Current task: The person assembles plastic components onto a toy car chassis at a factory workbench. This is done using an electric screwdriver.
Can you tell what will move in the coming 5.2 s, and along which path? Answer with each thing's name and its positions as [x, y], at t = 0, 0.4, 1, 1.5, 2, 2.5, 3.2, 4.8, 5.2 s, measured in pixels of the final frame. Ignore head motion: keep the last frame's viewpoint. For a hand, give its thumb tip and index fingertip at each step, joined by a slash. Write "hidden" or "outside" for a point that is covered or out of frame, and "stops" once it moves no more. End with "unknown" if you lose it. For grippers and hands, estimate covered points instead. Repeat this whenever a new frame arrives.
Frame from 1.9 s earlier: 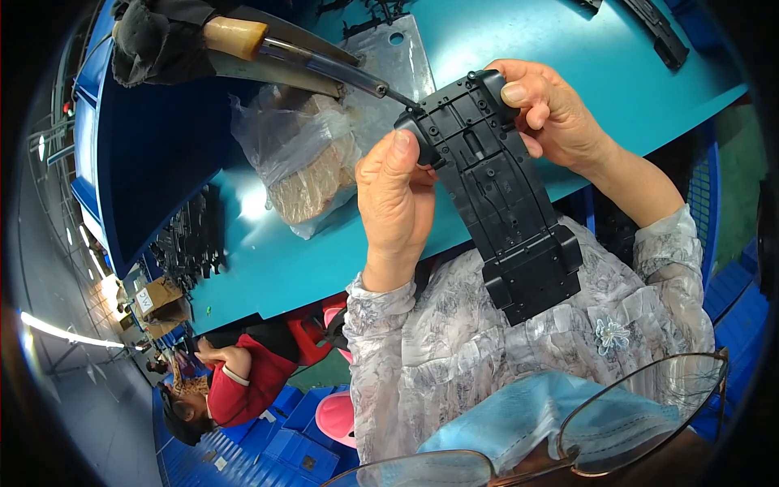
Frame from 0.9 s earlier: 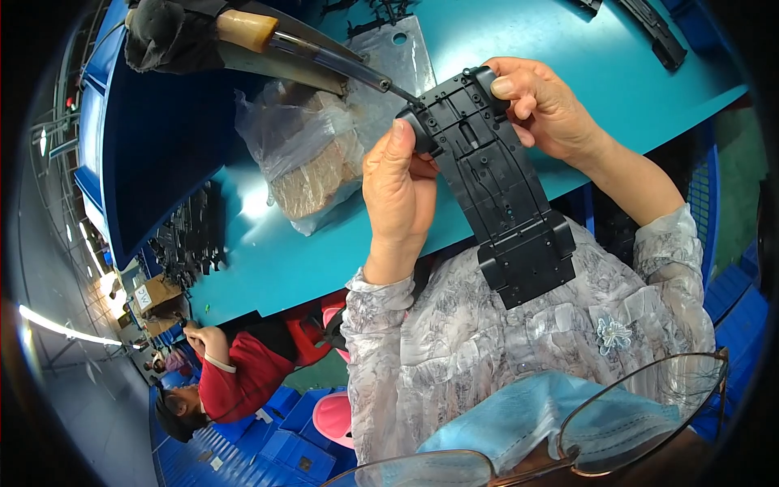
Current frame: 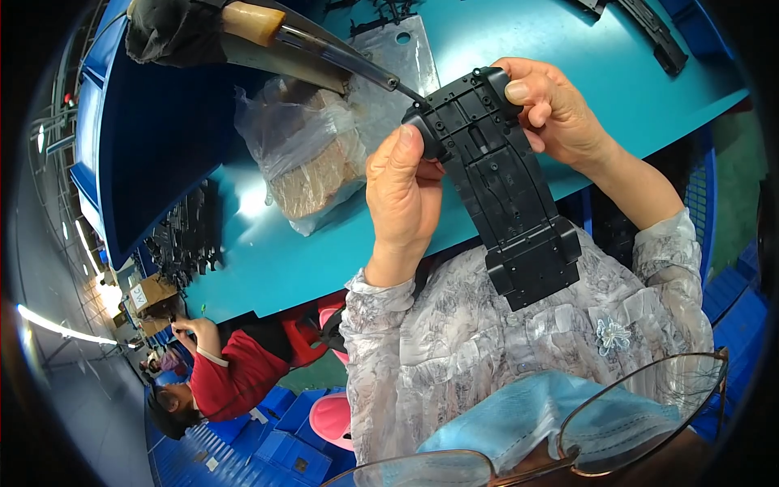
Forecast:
left hand: [399, 134]/[435, 122] [397, 133]/[434, 120] [403, 140]/[442, 126] [392, 119]/[431, 116] [392, 102]/[412, 94] [392, 98]/[407, 89] unknown
right hand: [513, 85]/[489, 96] [520, 83]/[486, 89] [524, 87]/[496, 100] [501, 77]/[497, 96] [493, 51]/[502, 75] [497, 47]/[496, 69] [500, 43]/[496, 66] [494, 52]/[488, 74] [494, 72]/[498, 102]

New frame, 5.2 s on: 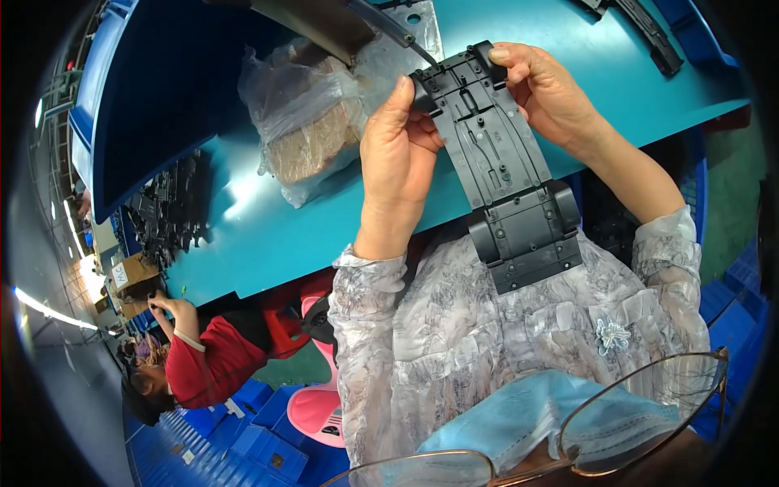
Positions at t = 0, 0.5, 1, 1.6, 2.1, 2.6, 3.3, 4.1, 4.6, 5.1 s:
black toy car chassis: [497, 163] [349, 234] hidden hidden hidden hidden hidden hidden hidden hidden
black toy car chassis: hidden hidden hidden hidden hidden outside [447, 197] [448, 198] [446, 196] [463, 189]
bunch of small black axle parts: outside outside outside outside outside outside outside outside [476, 22] [507, 24]
left hand: [394, 81]/[423, 82] [246, 224]/[258, 217] [169, 239]/[167, 226] [231, 207]/[238, 192] [297, 176]/[314, 161] [401, 178]/[439, 173] [430, 144]/[447, 115] [426, 146]/[439, 122] [425, 144]/[440, 119] [441, 134]/[456, 112]
right hand: [504, 49]/[506, 78] [507, 81]/[488, 98] [511, 91]/[496, 101] outside outside [685, 11]/outside outside [370, 4]/outside [466, 18]/[464, 11] [502, 19]/[483, 6]

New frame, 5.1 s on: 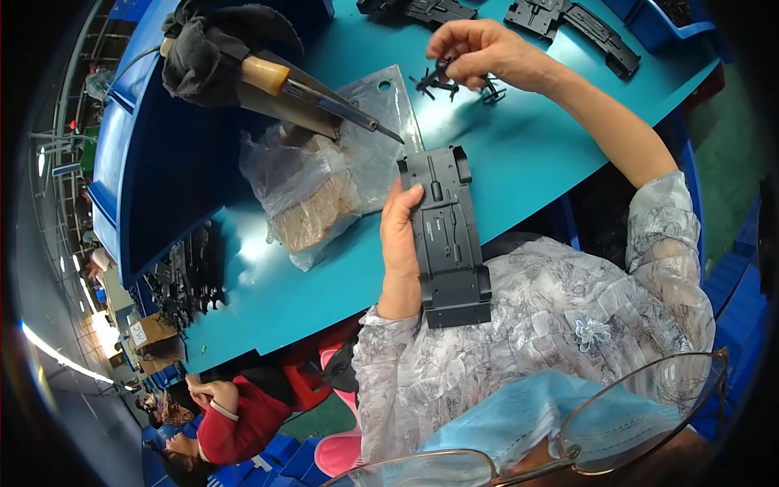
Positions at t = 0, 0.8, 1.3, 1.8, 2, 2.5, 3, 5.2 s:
black toy car chassis: [446, 236] [465, 238] [469, 241] [469, 239] [470, 240] [468, 239] hidden [464, 241]
small black plastic axle part: [441, 68] [449, 171] stops
left hand: [419, 190]/[431, 167] [447, 192]/[441, 168] [452, 194]/[440, 169] stops
right hand: [455, 75]/[437, 66] [470, 168]/[455, 161] [463, 175]/[443, 163] [460, 174]/[443, 165] [460, 171]/[442, 163] [460, 171]/[439, 163] [463, 172]/[443, 164] [476, 178]/[465, 161]

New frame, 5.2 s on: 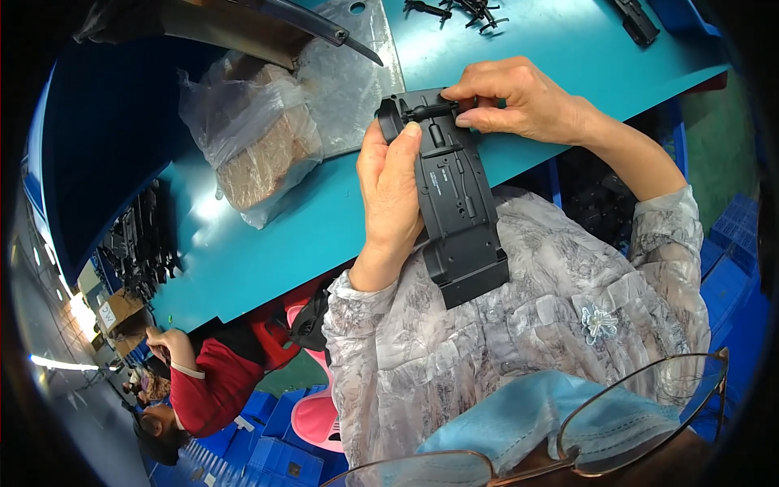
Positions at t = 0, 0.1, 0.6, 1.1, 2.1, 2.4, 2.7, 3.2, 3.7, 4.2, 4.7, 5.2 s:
black toy car chassis: [450, 195] [450, 195] [447, 195] [499, 155] [467, 165] [461, 181] [451, 181] [446, 180] stops
left hand: [417, 129]/[422, 113] [414, 128]/[420, 112] [412, 126]/[420, 114] [459, 106]/[452, 85] [369, 119]/[397, 120] [361, 129]/[368, 121] [339, 128]/[348, 118] [331, 126]/[345, 114] [333, 127]/[345, 117] [335, 133]/[342, 120] [337, 134]/[344, 117] [332, 128]/[339, 115]
right hand: [469, 120]/[455, 98] [469, 120]/[452, 98] [470, 127]/[456, 106] [469, 117]/[472, 114] [458, 64]/[438, 84] [449, 70]/[429, 83] [436, 61]/[425, 78] [430, 58]/[428, 72] [435, 60]/[436, 73] [435, 57]/[441, 75] [436, 60]/[438, 77] [440, 57]/[449, 73]

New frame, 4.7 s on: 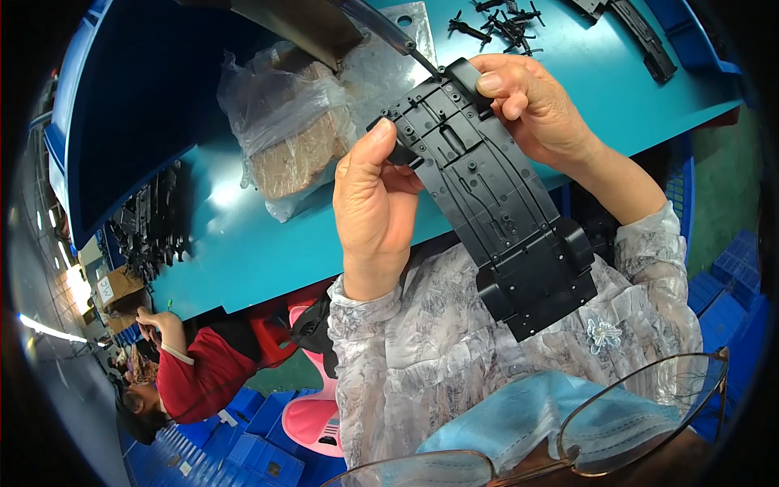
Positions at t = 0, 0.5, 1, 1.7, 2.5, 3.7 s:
black toy car chassis: [486, 195] [484, 194] [482, 196] [479, 186] [456, 164] [456, 160]
left hand: [393, 136]/[400, 122] [389, 131]/[395, 120] [384, 131]/[395, 122] [381, 128]/[391, 120] [355, 89]/[365, 79] [349, 87]/[361, 78]
right hand: [485, 83]/[485, 98] [491, 81]/[496, 96] [486, 84]/[492, 102] [478, 80]/[480, 91] [455, 51]/[483, 69] [456, 47]/[475, 64]

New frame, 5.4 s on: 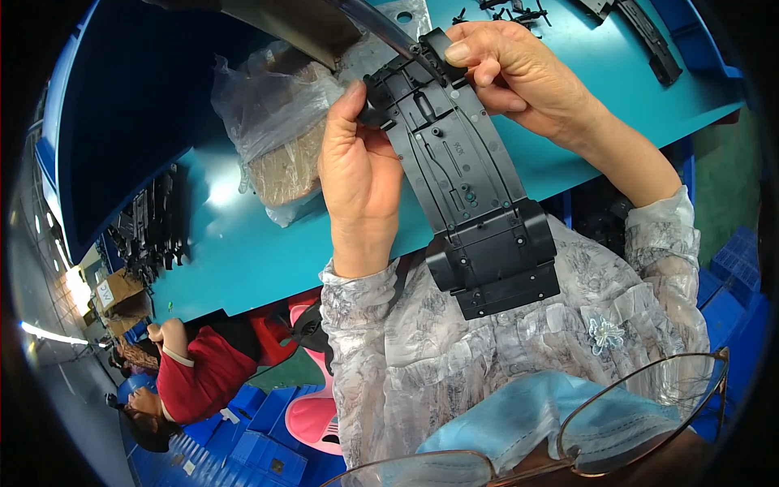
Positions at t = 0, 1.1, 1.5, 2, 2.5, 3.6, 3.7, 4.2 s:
black toy car chassis: [460, 168] [469, 165] [508, 163] [532, 161] stops
left hand: [347, 94]/[357, 82] [366, 96]/[384, 82] [381, 93]/[426, 95] [399, 94]/[449, 98] [399, 95]/[453, 101] [422, 103]/[466, 103] [421, 100]/[469, 108] [420, 101]/[469, 121]
right hand: [459, 49]/[460, 71] [464, 45]/[462, 62] [492, 36]/[482, 51] [518, 30]/[493, 33] [520, 30]/[495, 38] [528, 30]/[501, 52] [528, 33]/[499, 51] [523, 40]/[510, 55]

